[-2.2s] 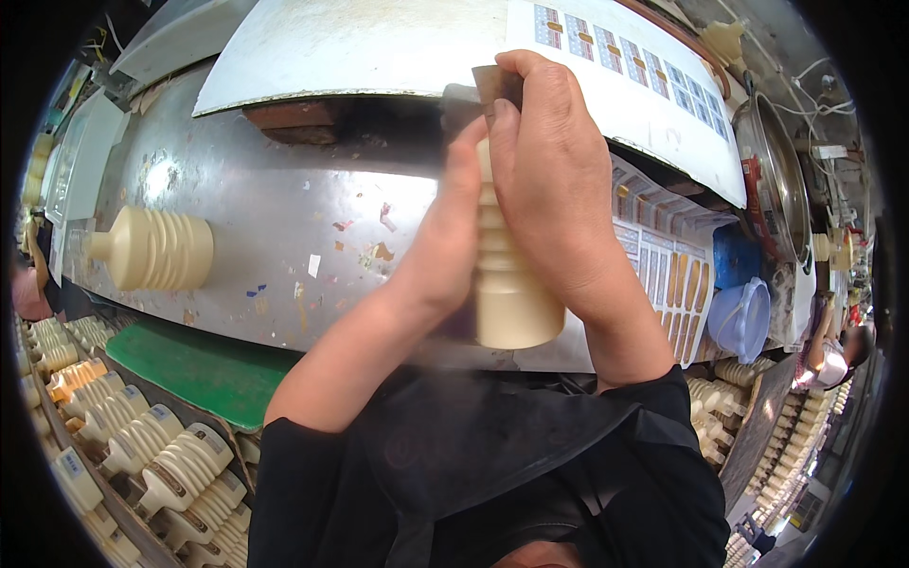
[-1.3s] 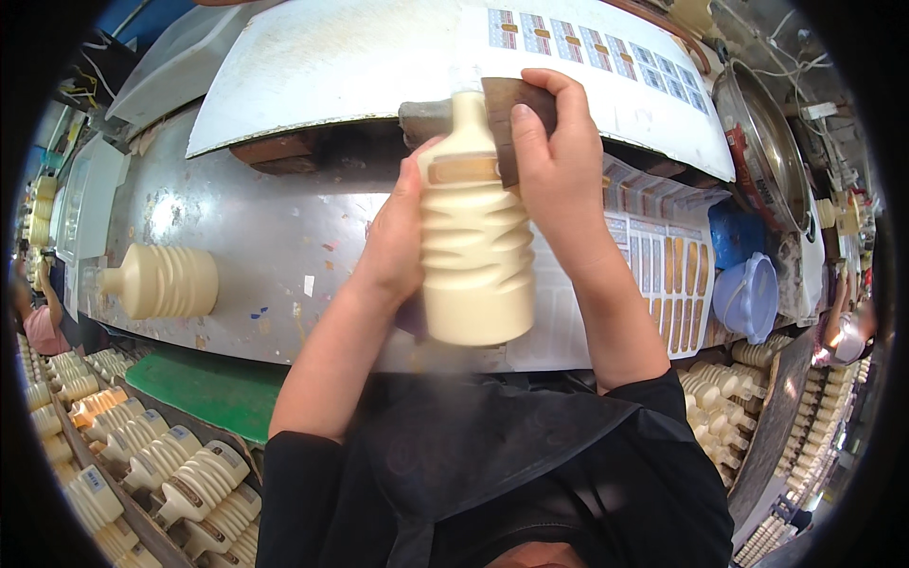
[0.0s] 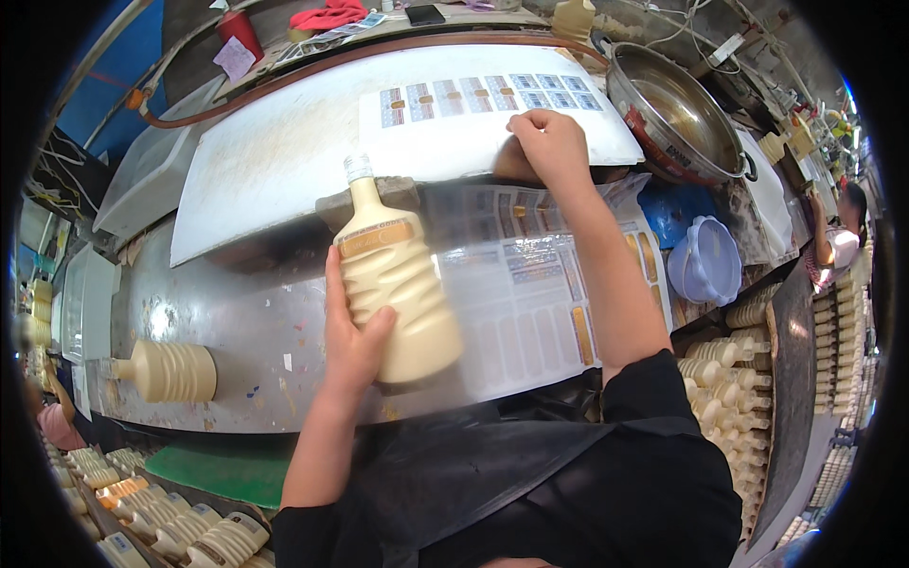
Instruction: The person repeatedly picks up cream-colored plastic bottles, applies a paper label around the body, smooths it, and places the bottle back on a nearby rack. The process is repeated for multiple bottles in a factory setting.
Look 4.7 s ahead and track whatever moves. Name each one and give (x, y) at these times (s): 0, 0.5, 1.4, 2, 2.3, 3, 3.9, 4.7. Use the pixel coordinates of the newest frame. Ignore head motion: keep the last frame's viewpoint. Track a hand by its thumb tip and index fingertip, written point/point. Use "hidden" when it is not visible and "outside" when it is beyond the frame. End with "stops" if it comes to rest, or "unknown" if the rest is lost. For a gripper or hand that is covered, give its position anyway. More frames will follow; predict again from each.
brown flat scraper: (514, 160) (548, 224) (526, 303) (504, 370) (489, 392) (468, 388) (486, 394) (487, 393)
label with gold crest: (504, 94) (520, 128) (402, 354) (413, 344) stops
left hand: (387, 311)/(335, 248) (386, 313)/(334, 253) (421, 381)/(355, 311) (381, 337)/(359, 303) (371, 340)/(354, 304) (391, 334)/(357, 302) (392, 338)/(354, 298) (384, 342)/(356, 299)
right hand: (513, 125)/(510, 114) (535, 168)/(532, 154) (460, 363)/(428, 357) (477, 339)/(461, 318) (436, 334)/(435, 301) (414, 330)/(451, 267) (430, 338)/(442, 301) (436, 332)/(441, 295)

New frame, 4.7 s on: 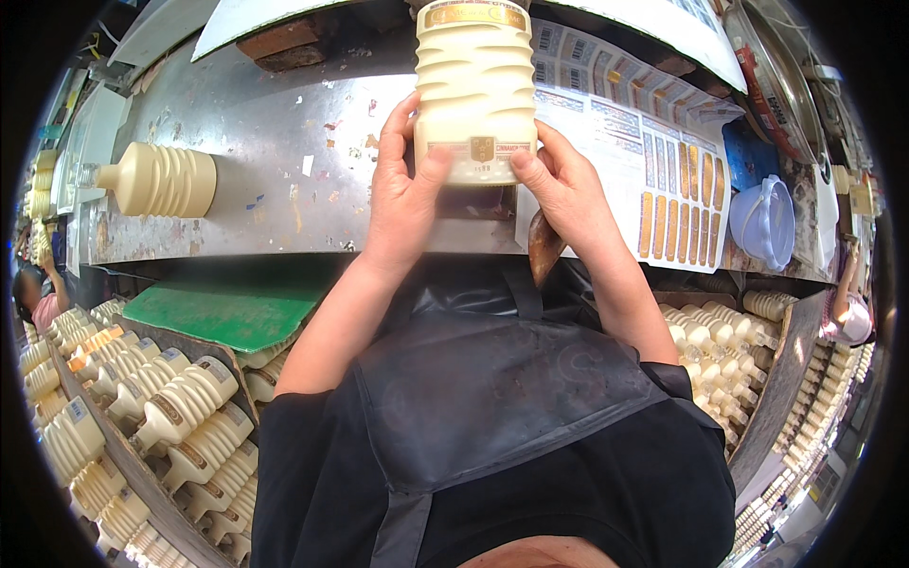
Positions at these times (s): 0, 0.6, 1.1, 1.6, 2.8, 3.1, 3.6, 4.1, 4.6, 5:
brown flat scraper: (543, 246) (544, 246) (543, 246) (566, 235) (570, 260) (565, 253) (545, 248) stops
label with gold crest: (481, 151) (484, 151) (484, 152) (507, 149) (455, 148) (475, 151) (485, 151) stops
left hand: (447, 143)/(419, 95) (445, 145)/(419, 96) (445, 144)/(419, 96) (485, 181)/(417, 109) (454, 176)/(406, 124) (458, 180)/(404, 123) (440, 145)/(413, 114) (435, 145)/(413, 115) (450, 148)/(413, 116) (450, 147)/(413, 116)
right hand: (510, 153)/(516, 123) (515, 148)/(515, 121) (511, 150)/(513, 125) (556, 131)/(533, 156) (553, 179)/(520, 131) (544, 171)/(514, 131) (509, 152)/(505, 131) stops

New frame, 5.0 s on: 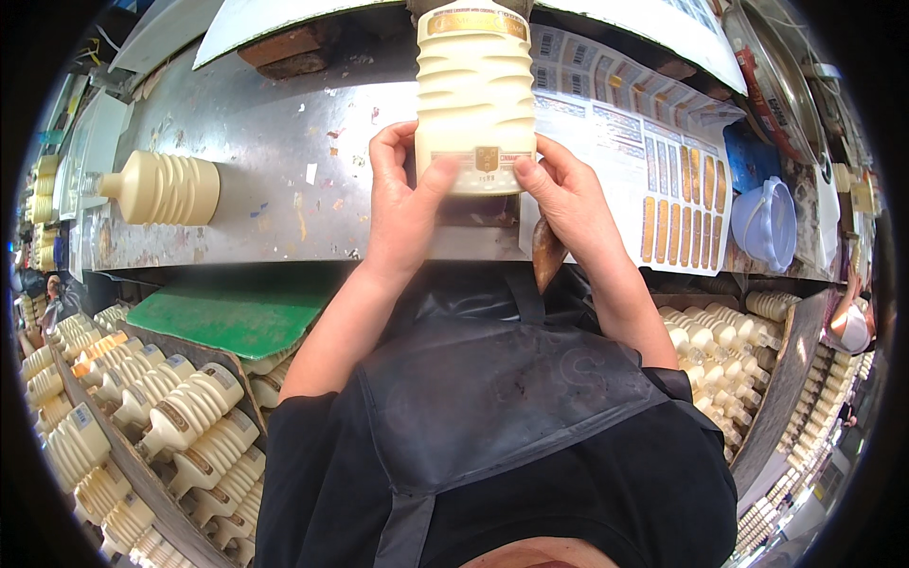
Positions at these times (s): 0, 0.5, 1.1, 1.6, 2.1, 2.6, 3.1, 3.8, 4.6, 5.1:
brown flat scraper: (545, 254) (551, 247) (516, 166) (545, 189) (538, 201) (522, 199) (517, 199) (543, 185) (549, 125) (528, 161)
left hand: (453, 155)/(415, 124) (451, 155)/(415, 122) (417, 147)/(411, 119) (423, 148)/(415, 120) (477, 188)/(425, 121) (492, 183)/(448, 125) (490, 182)/(452, 127) (433, 153)/(413, 117) (422, 144)/(416, 120) (457, 172)/(425, 123)
right hand: (514, 159)/(508, 140) (532, 148)/(516, 143) (524, 170)/(538, 138) (555, 173)/(566, 160) (547, 176)/(553, 155) (536, 170)/(544, 156) (530, 169)/(538, 155) (554, 163)/(562, 153) (553, 121)/(569, 103) (550, 182)/(552, 166)

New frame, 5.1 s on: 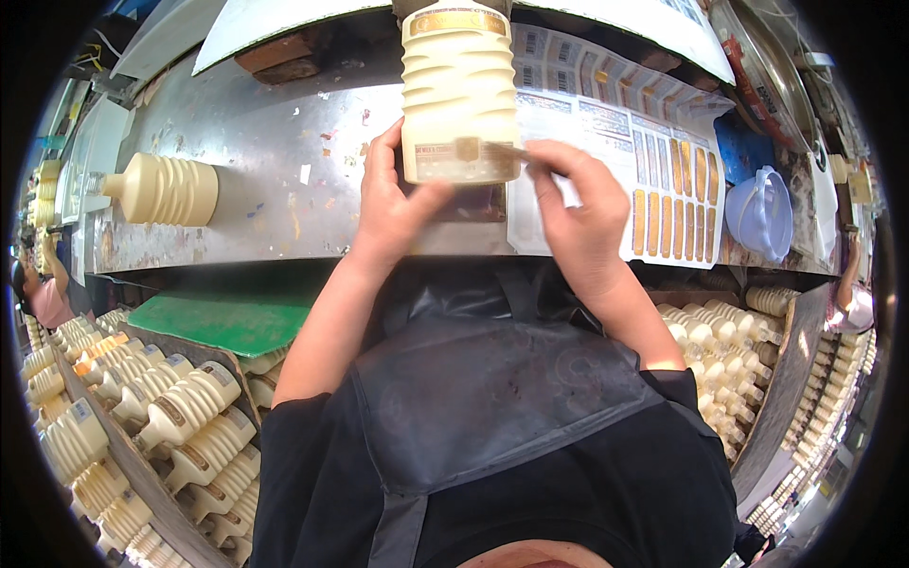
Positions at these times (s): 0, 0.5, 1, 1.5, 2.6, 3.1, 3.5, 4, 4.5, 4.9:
brown flat scraper: (511, 155) (491, 167) (468, 182) (502, 187) (487, 189) (526, 183) (493, 181) (502, 185) (558, 134) (524, 57)
label with gold crest: (466, 151) (496, 147) (504, 147) (459, 157) (450, 156) (465, 150) (462, 158) (462, 162) (469, 159) (479, 164)
left hand: (442, 168)/(413, 123) (462, 171)/(418, 114) (448, 164)/(423, 117) (476, 178)/(422, 123) (419, 133)/(403, 113) (427, 159)/(405, 123) (468, 175)/(424, 121) (465, 177)/(419, 127) (438, 163)/(381, 99) (395, 9)/(421, 13)
right hand: (534, 175)/(534, 158) (505, 210)/(476, 186) (476, 236)/(453, 211) (522, 162)/(528, 145) (499, 174)/(509, 153) (538, 163)/(547, 152) (507, 161)/(516, 142) (514, 164)/(521, 149) (563, 113)/(569, 102) (528, 29)/(526, 21)

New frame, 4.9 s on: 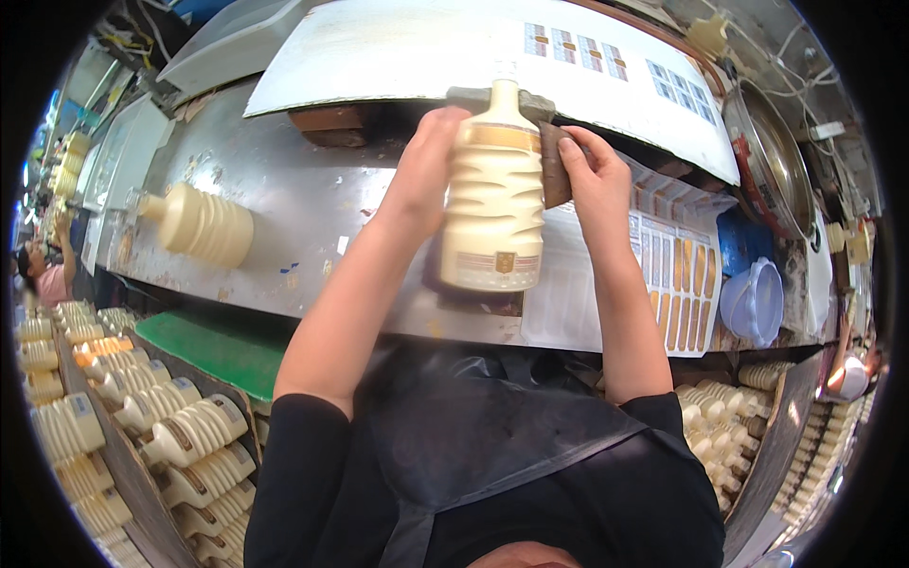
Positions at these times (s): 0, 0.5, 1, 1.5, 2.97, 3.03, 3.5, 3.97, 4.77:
cream ribbed bottle: (496, 192) (493, 373) outside hidden (135, 561) (130, 555) (116, 524) hidden hidden
cream ribbed bottle: (199, 223) (199, 223) (199, 223) (199, 223) (199, 223) (199, 223) (199, 223) (199, 223) (219, 216)
brown flat scraper: (555, 165) (618, 219) (566, 154) (463, 91) (421, 114) (423, 115) (457, 125) (485, 129) (631, 260)
label with gold crest: (504, 263) (399, 373) (265, 501) outside (151, 540) (146, 534) hidden hidden hidden
left hand: (449, 106)/(470, 110) (500, 407)/(487, 358) outside unknown
right hand: (562, 139)/(561, 128) (634, 199)/(632, 170) (587, 128)/(572, 101) (474, 63)/(455, 52) (418, 96)/(410, 91) (421, 96)/(413, 91) (457, 109)/(450, 105) (494, 116)/(481, 102) (609, 201)/(598, 226)

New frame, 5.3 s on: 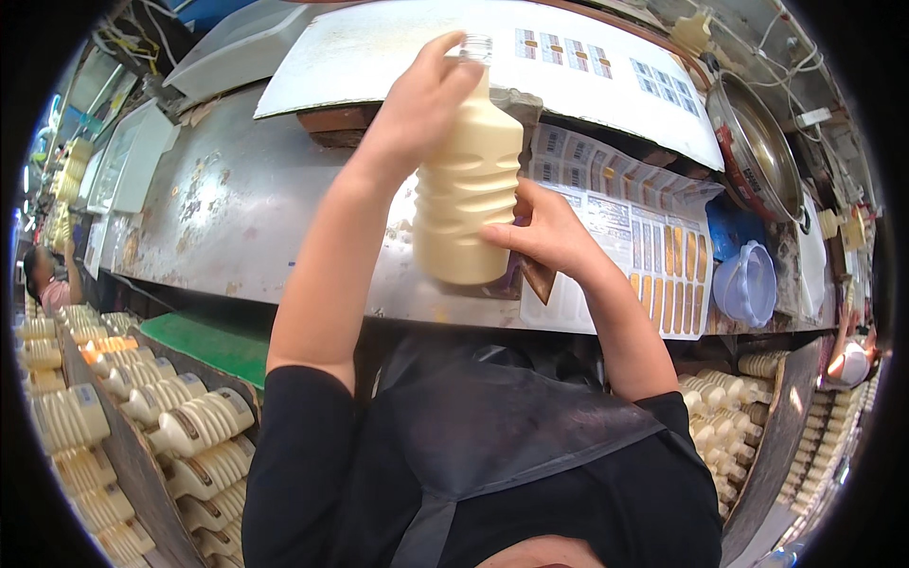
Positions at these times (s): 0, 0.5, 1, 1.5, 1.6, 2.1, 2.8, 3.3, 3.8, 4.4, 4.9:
cream ribbed bottle: (467, 182) (491, 191) (488, 187) (486, 184) (481, 186) (481, 183) (496, 179) stops
brown flat scraper: (538, 275) (548, 288) (525, 294) (544, 316) (568, 331) (591, 337) (622, 347) (570, 272) (551, 213) (541, 214) (540, 217)
gold strip label: (635, 291) (635, 291) (635, 291) (635, 291) (635, 291) (629, 298) (595, 277) (536, 157) (500, 129) stops
left hand: (470, 61)/(457, 44) (491, 194)/(449, 137) (489, 211)/(443, 149) (480, 222)/(435, 163) (478, 224)/(431, 164) (468, 218)/(430, 165) (544, 275)/(543, 246) (511, 172)/(502, 169) (457, 127)/(441, 119) (474, 125)/(472, 120) (484, 120)/(456, 102)
right hand: (483, 227)/(488, 193) (522, 221)/(520, 192) (512, 227)/(534, 189) (539, 256)/(540, 230) (567, 275)/(566, 262) (616, 346)/(622, 325) (605, 289)/(589, 280) (546, 192)/(536, 176) (534, 147)/(532, 155) (532, 146)/(532, 157) (524, 136)/(528, 133)

